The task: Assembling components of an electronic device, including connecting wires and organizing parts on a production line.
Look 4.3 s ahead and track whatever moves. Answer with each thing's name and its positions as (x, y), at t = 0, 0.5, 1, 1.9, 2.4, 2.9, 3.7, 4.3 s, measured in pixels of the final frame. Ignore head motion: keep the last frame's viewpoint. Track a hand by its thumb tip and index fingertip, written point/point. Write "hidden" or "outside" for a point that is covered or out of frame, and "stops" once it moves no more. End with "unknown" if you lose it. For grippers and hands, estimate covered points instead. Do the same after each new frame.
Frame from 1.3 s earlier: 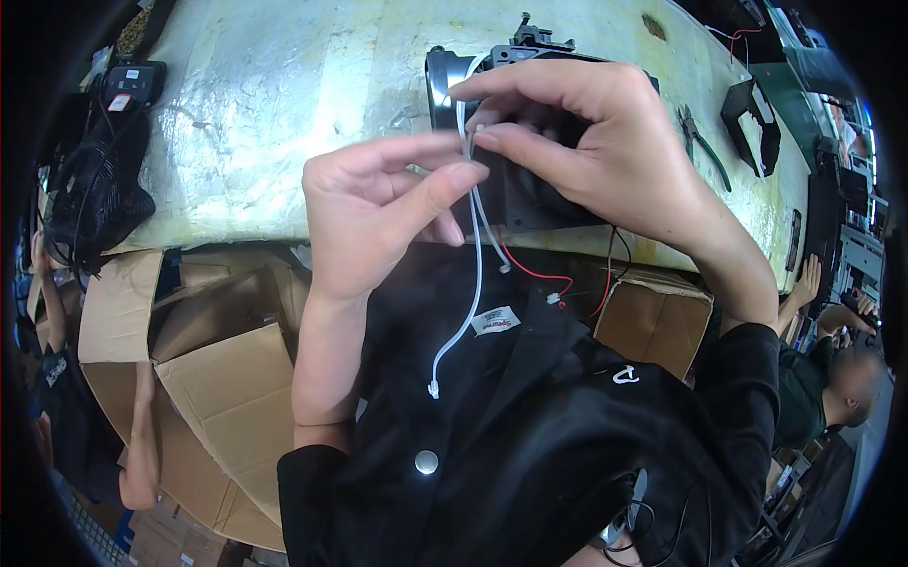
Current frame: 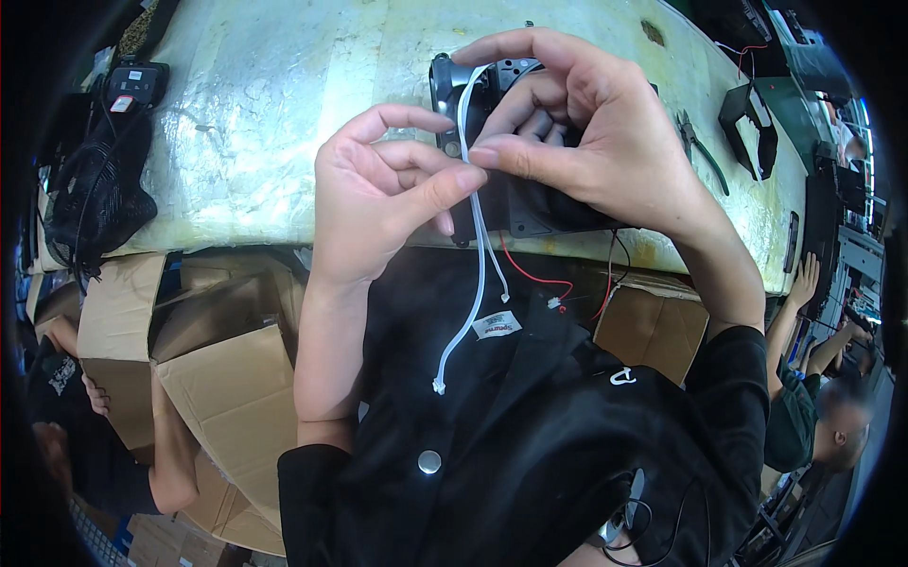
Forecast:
green-handled cutting pliers: (697, 146) (697, 146) (697, 146) (535, 182) (526, 187) (534, 182) (697, 152) (697, 152)
pair of white cables with connectors: (475, 203) (497, 205) (473, 211) (478, 206) (494, 215) stops
small white zip tie: (470, 160) (487, 167) (457, 166) (448, 169) (448, 172) (458, 159) hidden hidden
left hand: (474, 172)/(452, 124) (466, 171)/(477, 152) (454, 178)/(462, 154) (441, 177)/(436, 165) (434, 178)/(444, 167) (421, 149)/(437, 142) (335, 265)/(331, 259) (353, 262)/(353, 255)
right hand: (491, 142)/(466, 71) (508, 201)/(544, 126) (685, 167)/(718, 139) (639, 227)/(568, 146) (607, 220)/(558, 148) (618, 224)/(577, 163) (715, 150)/(736, 123) (702, 165)/(719, 134)

